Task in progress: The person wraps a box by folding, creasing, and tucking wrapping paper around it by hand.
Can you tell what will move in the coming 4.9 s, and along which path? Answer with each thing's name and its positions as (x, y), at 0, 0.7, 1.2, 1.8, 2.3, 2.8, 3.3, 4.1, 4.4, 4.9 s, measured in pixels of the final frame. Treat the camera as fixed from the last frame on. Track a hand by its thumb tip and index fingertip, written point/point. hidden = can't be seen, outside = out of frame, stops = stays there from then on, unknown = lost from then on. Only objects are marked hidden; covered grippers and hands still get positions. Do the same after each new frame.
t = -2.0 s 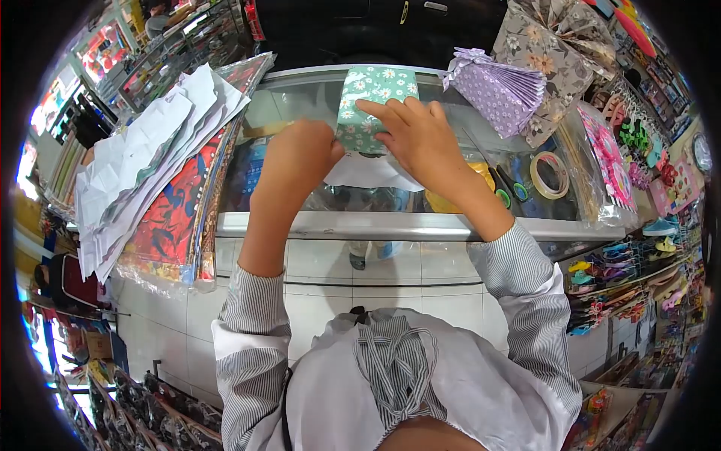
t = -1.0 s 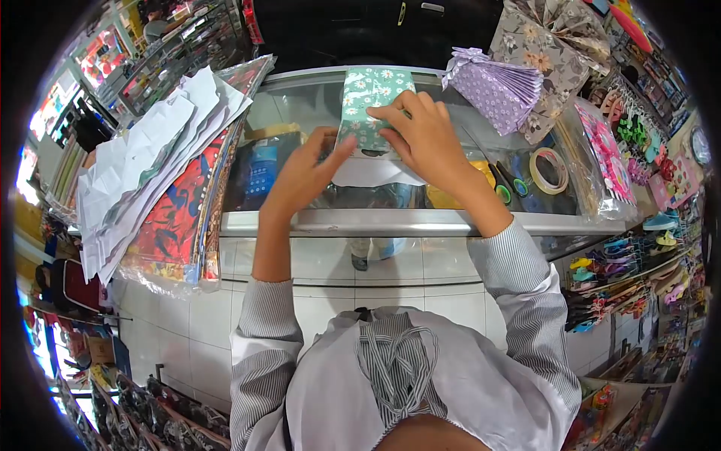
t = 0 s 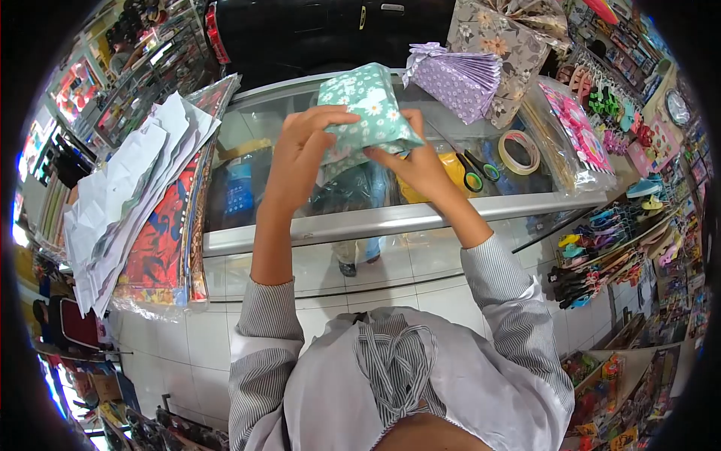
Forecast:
box wrapped in green daisy paper: (360, 113) (352, 123) (352, 122) (348, 130) (353, 127) (323, 123) (338, 121) (364, 121) (346, 119) (318, 124)
left hand: (329, 138)/(354, 119) (342, 160)/(349, 132) (344, 154)/(349, 128) (343, 153)/(351, 124) (345, 148)/(362, 110) (332, 154)/(311, 94) (345, 157)/(336, 96) (363, 157)/(379, 115) (344, 155)/(338, 101) (320, 159)/(299, 113)
right hand: (366, 156)/(388, 118) (380, 167)/(372, 116) (385, 163)/(379, 133) (351, 173)/(358, 117) (379, 163)/(392, 122) (346, 151)/(344, 113) (367, 118)/(354, 98) (381, 179)/(413, 118) (358, 166)/(380, 119) (340, 155)/(329, 113)

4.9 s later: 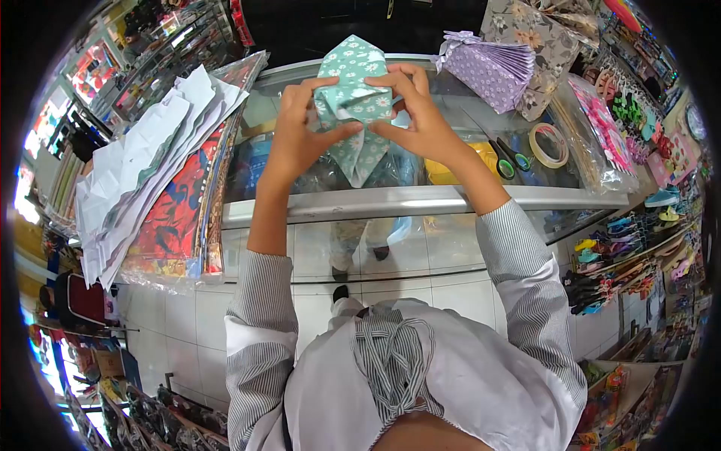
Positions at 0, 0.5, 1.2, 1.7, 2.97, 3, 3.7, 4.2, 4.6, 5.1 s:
left hand: (355, 132)/(336, 83) (361, 130)/(352, 91) (370, 123)/(349, 90) (356, 126)/(362, 86) (349, 121)/(359, 91) (349, 121)/(359, 90) (341, 114)/(359, 92) (346, 111)/(365, 93) stops
right hand: (375, 129)/(367, 85) (378, 133)/(373, 93) (356, 121)/(343, 89) (375, 123)/(353, 101) (370, 128)/(363, 85) (370, 128)/(363, 84) (372, 129)/(365, 83) (363, 126)/(357, 95) (369, 126)/(359, 106) (386, 120)/(368, 107)

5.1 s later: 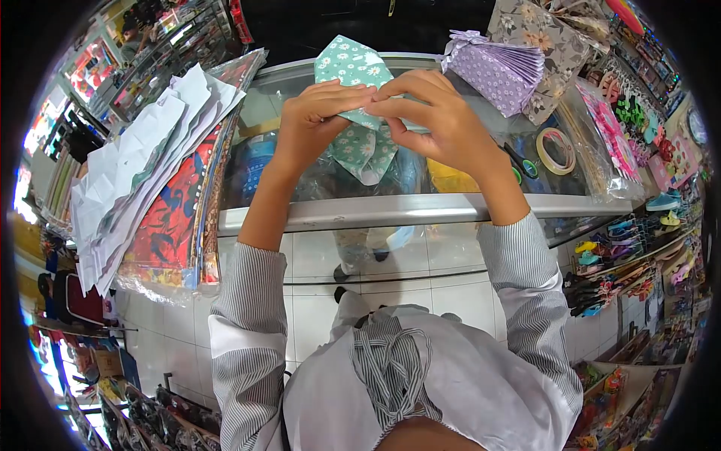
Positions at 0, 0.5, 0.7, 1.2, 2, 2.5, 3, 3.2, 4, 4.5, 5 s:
left hand: (349, 115)/(372, 98) (344, 113)/(374, 98) (345, 114)/(375, 98) (346, 117)/(371, 100) (358, 119)/(372, 96) (342, 120)/(374, 93) (339, 115)/(371, 97) (343, 116)/(366, 96) (355, 121)/(372, 94) (363, 127)/(377, 95) (371, 113)/(372, 79)
right hand: (391, 125)/(373, 111) (397, 132)/(377, 117) (387, 131)/(368, 118) (370, 132)/(361, 116) (383, 134)/(369, 117) (380, 142)/(364, 129) (385, 123)/(382, 72) (365, 146)/(368, 77) (382, 119)/(371, 77) (377, 130)/(372, 80) (374, 129)/(374, 79)

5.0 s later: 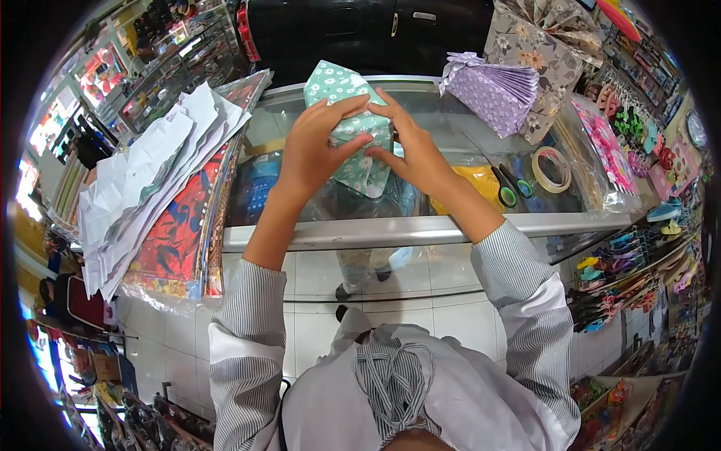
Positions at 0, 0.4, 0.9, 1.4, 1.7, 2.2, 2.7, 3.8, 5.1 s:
box wrapped in green daisy paper: (349, 118) (350, 123) (350, 125) (350, 126) (328, 129) (333, 131) (348, 126) stops
left hand: (369, 139)/(369, 106) (364, 140)/(364, 109) (354, 139)/(362, 111) (358, 144)/(362, 111) (327, 148)/(315, 105) (332, 167)/(288, 147) (351, 165)/(327, 111) (349, 156)/(358, 136) (337, 163)/(354, 132)
right hand: (372, 154)/(371, 106) (383, 123)/(371, 103) (376, 134)/(372, 105) (368, 152)/(373, 102) (384, 137)/(376, 101) (361, 163)/(347, 125) (369, 154)/(352, 135) (379, 150)/(368, 133) (371, 159)/(363, 142)

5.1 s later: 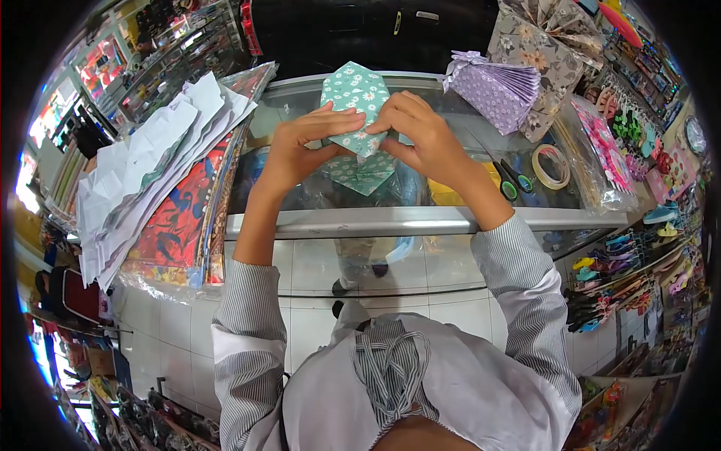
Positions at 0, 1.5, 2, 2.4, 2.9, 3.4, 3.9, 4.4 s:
right hand: (380, 148)/(373, 130) (388, 136)/(373, 123) (384, 141)/(376, 127) (388, 144)/(379, 126) (363, 158)/(346, 140) (360, 164)/(345, 146) (376, 159)/(366, 145) (387, 146)/(377, 132)

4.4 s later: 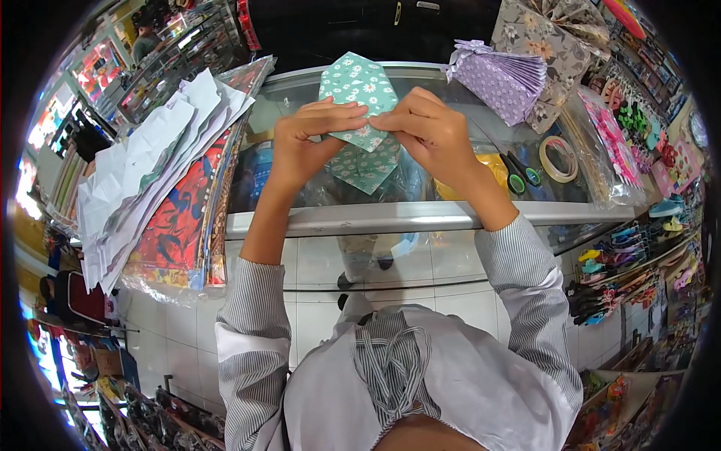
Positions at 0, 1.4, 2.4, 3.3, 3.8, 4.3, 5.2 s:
box wrapped in green daisy paper: (359, 113) (359, 110) (362, 112) (349, 112) (317, 125) (343, 116) (347, 116)
left hand: (338, 142)/(364, 122) (333, 141)/(363, 123) (352, 150)/(360, 121) (347, 143)/(339, 102) (319, 157)/(293, 118) (348, 145)/(331, 101) (342, 137)/(313, 103)
right hand: (389, 139)/(378, 126) (366, 179)/(363, 158) (385, 153)/(374, 133) (388, 140)/(393, 103) (357, 162)/(354, 136) (360, 138)/(371, 97) (359, 137)/(368, 97)

